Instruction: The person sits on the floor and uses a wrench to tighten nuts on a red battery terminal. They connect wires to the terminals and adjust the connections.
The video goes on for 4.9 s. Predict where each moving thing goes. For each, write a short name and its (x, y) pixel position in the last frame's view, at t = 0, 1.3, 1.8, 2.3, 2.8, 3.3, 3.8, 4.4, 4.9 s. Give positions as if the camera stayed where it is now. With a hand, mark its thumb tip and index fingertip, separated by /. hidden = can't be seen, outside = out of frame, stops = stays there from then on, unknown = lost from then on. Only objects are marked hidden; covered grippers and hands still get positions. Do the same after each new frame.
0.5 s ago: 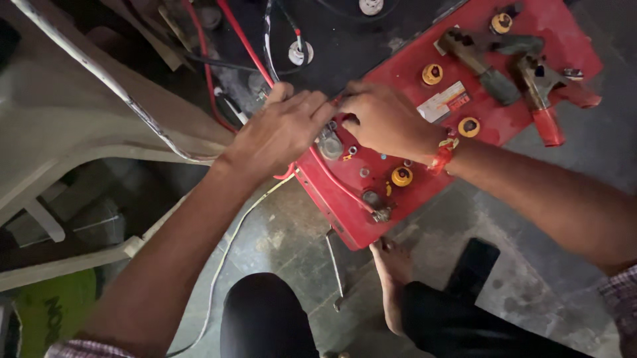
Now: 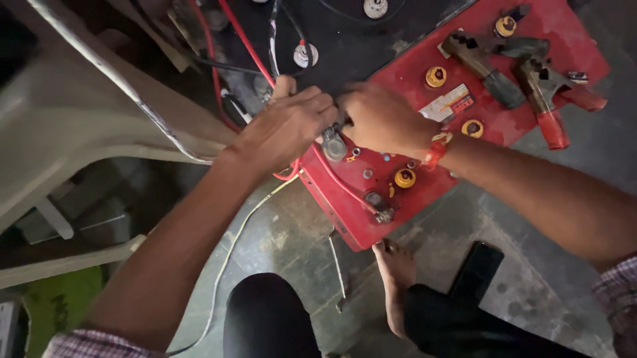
small metal nut: (356, 151) (356, 151) (352, 149) (344, 135) (338, 121) stops
black and white wire: (273, 42) (271, 43) (268, 46) (271, 48) (268, 50) stops
left hand: (315, 128)/(327, 121) (314, 124)/(328, 111) (313, 125)/(324, 118) (312, 127)/(322, 121) (309, 121)/(322, 114) stops
right hand: (345, 125)/(346, 116) (341, 123)/(339, 125) (360, 154)/(354, 143) (352, 134)/(353, 128) (344, 123)/(338, 109) (348, 122)/(341, 112) (340, 117)/(334, 112) (342, 122)/(336, 112) (343, 122)/(338, 113)

